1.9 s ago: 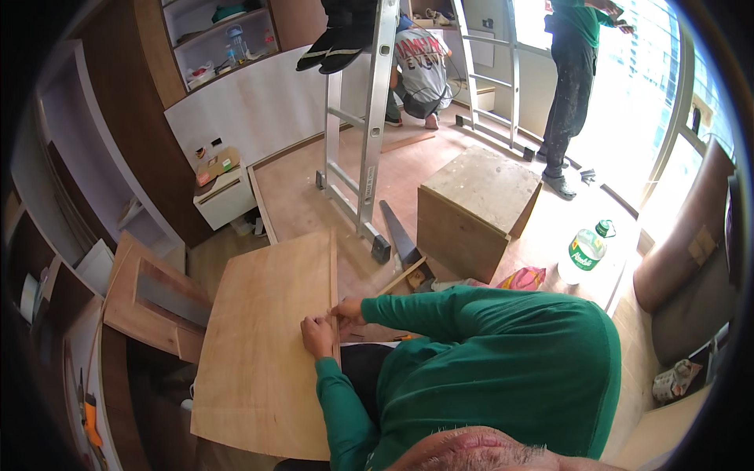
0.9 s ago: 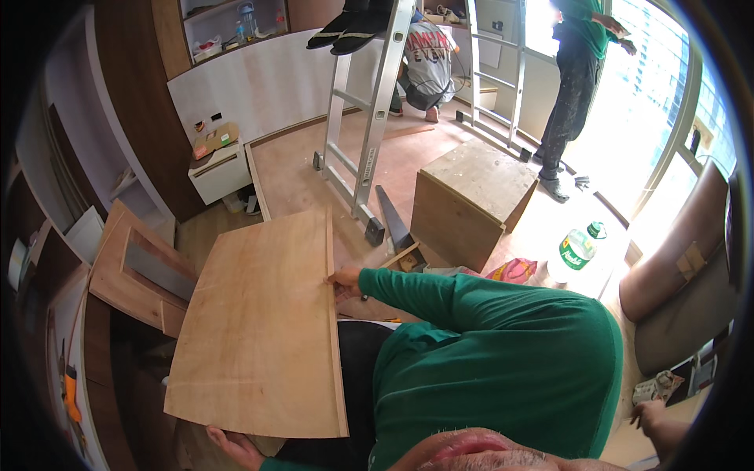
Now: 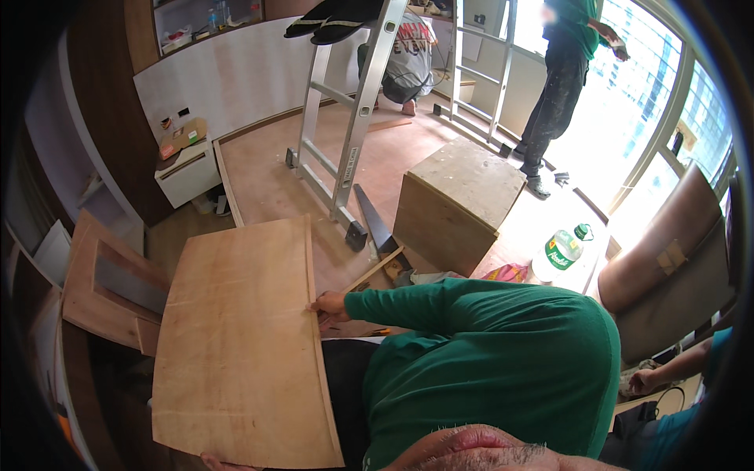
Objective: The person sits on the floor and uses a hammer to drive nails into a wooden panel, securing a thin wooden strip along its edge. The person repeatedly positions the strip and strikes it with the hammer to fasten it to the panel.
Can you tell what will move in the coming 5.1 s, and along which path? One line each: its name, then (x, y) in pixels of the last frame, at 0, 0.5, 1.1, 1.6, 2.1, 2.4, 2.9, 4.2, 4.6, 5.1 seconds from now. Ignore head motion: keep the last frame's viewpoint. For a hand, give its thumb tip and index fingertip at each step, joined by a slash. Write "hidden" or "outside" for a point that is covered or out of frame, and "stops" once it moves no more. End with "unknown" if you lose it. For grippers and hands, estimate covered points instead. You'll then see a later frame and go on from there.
large plywood panel: (240, 341) (242, 340) (245, 343) (239, 352) (240, 340) (239, 340) (236, 341) (244, 348) (240, 326) (232, 282)
thin wooden edge strip: (317, 327) (321, 324) (323, 325) (322, 330) (316, 323) (320, 320) (319, 321) (324, 320) (319, 299) (300, 247)
left hand: (214, 457)/(202, 450) (226, 453)/(211, 442) (209, 451)/(207, 440) (207, 453)/(205, 445) (209, 454)/(205, 441) (206, 451)/(205, 440) (208, 459)/(205, 449) (209, 444)/(213, 443) (203, 413)/(206, 417) (205, 356)/(208, 357)
right hand: (305, 305)/(303, 311) (308, 300)/(307, 306) (312, 300)/(310, 306) (311, 302)/(308, 308) (304, 300)/(304, 307) (307, 293)/(307, 301) (308, 294)/(308, 301) (312, 296)/(312, 303) (306, 273)/(304, 280) (290, 223)/(290, 230)

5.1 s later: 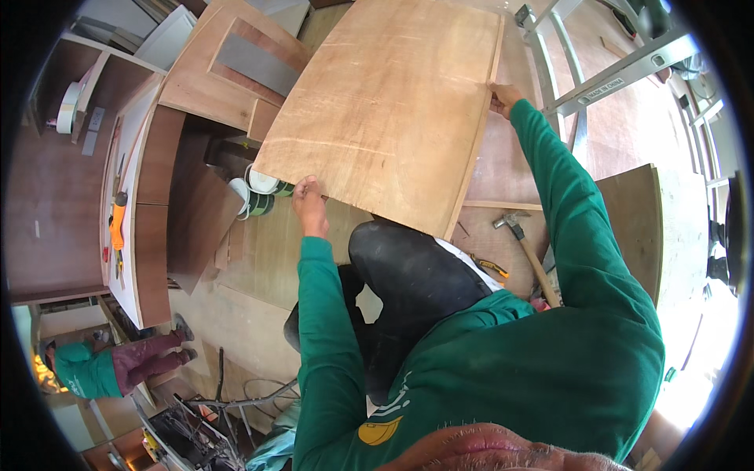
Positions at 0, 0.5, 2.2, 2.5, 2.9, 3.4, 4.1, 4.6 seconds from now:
large plywood panel: (386, 108) (394, 110) (361, 81) (367, 77) (380, 83) (370, 109) (380, 131) (372, 145)
thin wooden edge strip: (484, 112) (481, 117) (479, 84) (482, 98) (486, 102) (485, 96) (486, 142) (480, 142)
left hand: (310, 176)/(313, 176) (330, 182)/(333, 179) (313, 132)/(311, 131) (315, 117)/(312, 115) (343, 130)/(342, 129) (321, 153)/(322, 155) (328, 186)/(330, 189) (340, 224)/(341, 221)
right hand: (488, 81)/(484, 87) (469, 144)/(474, 152) (537, 308)/(537, 284) (606, 289)/(588, 259) (401, 278)/(434, 253) (456, 229)/(480, 193) (467, 173)/(465, 180) (476, 180)/(473, 171)

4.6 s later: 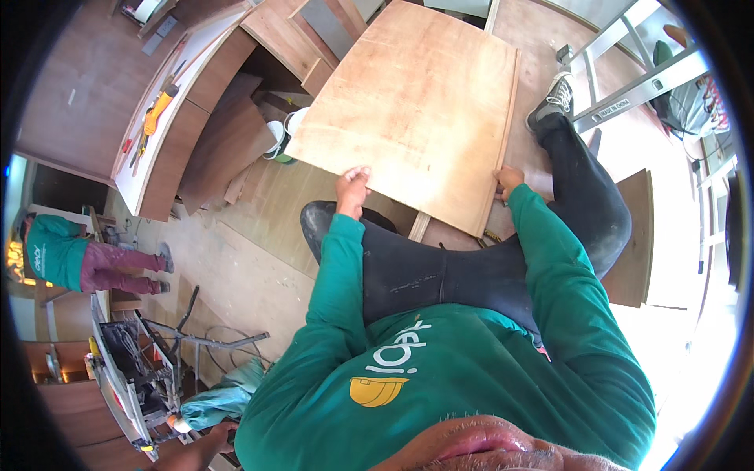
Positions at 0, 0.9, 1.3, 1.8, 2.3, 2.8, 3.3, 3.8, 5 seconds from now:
large plywood panel: (415, 112) (392, 119) (389, 134) (395, 136) (402, 133) (398, 128) (404, 125) (403, 119) (391, 133)
thin wooden edge strip: (505, 139) (487, 105) (475, 114) (474, 121) (484, 122) (482, 116) (487, 118) (486, 120) (481, 128)
claw hammer with wooden handle: (524, 211) (524, 211) (524, 211) (524, 211) (524, 211) (524, 211) (524, 211) (524, 211) (530, 146)
left hand: (368, 167)/(369, 168) (370, 197)/(371, 196) (365, 216)/(367, 216) (339, 218)/(341, 216) (399, 175)/(396, 183) (464, 103)/(460, 104) stops
right hand: (494, 170)/(493, 164) (497, 135)/(495, 137) (482, 144)/(481, 146) (472, 149)/(471, 151) (474, 147)/(473, 147) (471, 145)/(477, 143) (473, 146)/(478, 143) (472, 144)/(476, 144) (525, 154)/(531, 160)

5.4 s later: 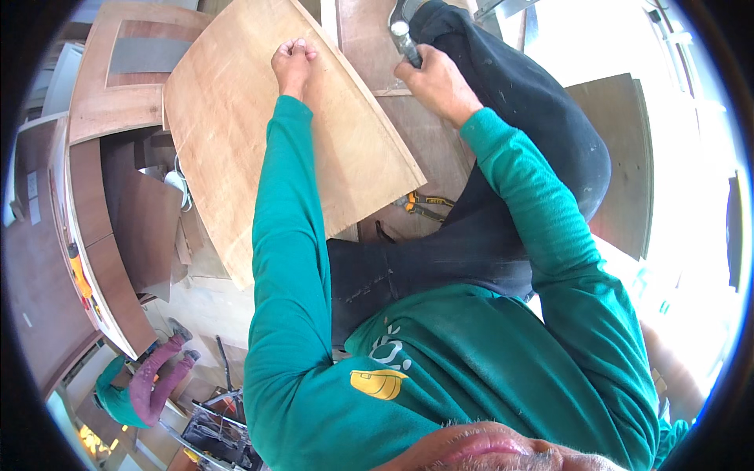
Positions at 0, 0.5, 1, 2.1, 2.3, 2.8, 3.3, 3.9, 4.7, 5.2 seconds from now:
large plywood panel: (269, 124) (262, 120) (261, 127) (261, 118) (260, 118) (261, 116) (260, 114) (272, 132) (280, 140) (284, 138)
claw hammer with wooden handle: (412, 54) (411, 58) (414, 52) (429, 37) (431, 36) (433, 35) (435, 32) (345, 8) (314, 13) (312, 19)
left hand: (302, 40)/(305, 41) (307, 34)/(304, 32) (307, 30)/(303, 27) (308, 27)/(308, 24) (309, 28)/(309, 25) (311, 30)/(312, 27) (311, 30)/(311, 28) (320, 30)/(320, 28) stops
right hand: (400, 64)/(415, 66) (395, 73)/(409, 75) (396, 69)/(407, 72) (403, 55)/(411, 61) (404, 54)/(412, 58) (399, 50)/(410, 58) (405, 51)/(415, 49) (370, 24)/(371, 8) (344, 17)/(342, 6) (349, 26)/(345, 14)

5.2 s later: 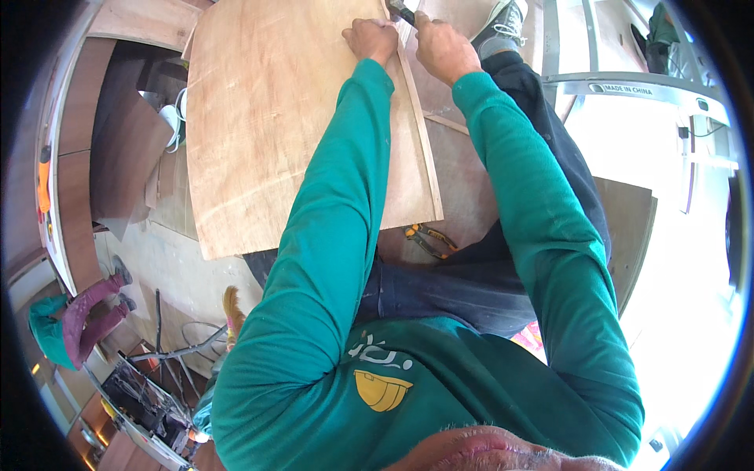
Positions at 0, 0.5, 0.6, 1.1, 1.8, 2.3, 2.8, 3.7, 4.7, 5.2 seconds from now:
large plywood panel: (300, 118) (304, 105) (305, 108) (305, 100) (304, 111) (302, 122) (299, 123) (295, 101) stops
thin wooden edge strip: (411, 85) (404, 83) (400, 89) (393, 94) (402, 101) (411, 103) (413, 102) (398, 73) (399, 80) (399, 82)
claw hammer with wooden handle: (409, 16) (462, 28) (466, 37) (462, 42) (431, 27) hidden hidden (430, 50) (425, 54) (423, 53)
left hand: (386, 25)/(383, 25) (401, 37)/(382, 34) (398, 38)/(381, 35) (395, 38)/(377, 33) (393, 38)/(379, 35) (397, 35)/(382, 32) (402, 35)/(384, 33) (384, 19)/(377, 21) (370, 14)/(369, 11) (370, 20)/(368, 17)
right hand: (424, 37)/(423, 24) (463, 49)/(470, 41) (467, 57)/(474, 45) (465, 62)/(466, 60) (439, 49)/(444, 41) (420, 47)/(411, 10) (430, 28)/(430, 16) (406, 75)/(435, 69) (403, 76)/(430, 72) (403, 76)/(429, 73)

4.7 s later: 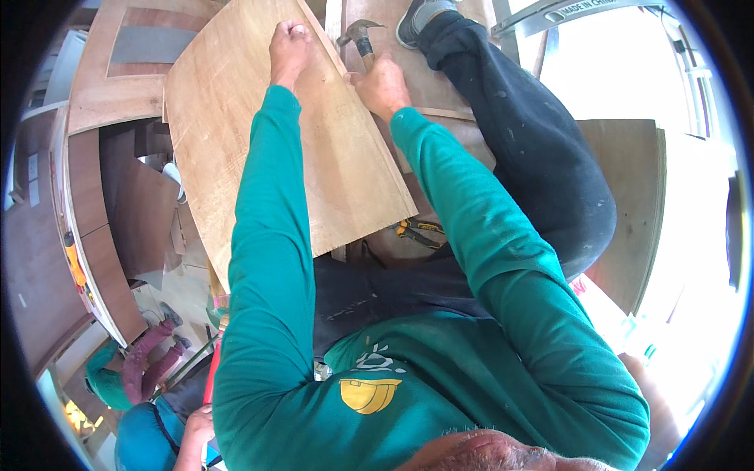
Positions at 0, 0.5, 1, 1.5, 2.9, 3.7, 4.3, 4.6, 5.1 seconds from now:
large plywood panel: (257, 132) (256, 135) (261, 124) (262, 121) (256, 136) (271, 143) stops
thin wooden edge strip: (349, 82) (350, 84) (350, 88) (346, 88) (351, 86) (368, 78) (366, 79) (367, 79) (360, 83)
claw hammer with wooden handle: (364, 47) (363, 47) (363, 47) (362, 48) (363, 45) (326, 17) (327, 14) (334, 14) (370, 19)
left hand: (303, 28)/(303, 25) (306, 33)/(305, 30) (315, 32)/(316, 30) (312, 31)/(312, 29) (317, 33)/(314, 32) (324, 30)/(324, 28) (324, 30)/(320, 30) (325, 31)/(321, 31) (322, 38)/(318, 38)
right hand: (350, 77)/(379, 62) (349, 77)/(378, 63) (350, 79)/(376, 65) (350, 79)/(375, 67) (349, 77)/(376, 63) (349, 34)/(347, 20) (352, 32)/(350, 17) (353, 33)/(352, 17) (378, 40)/(385, 27)

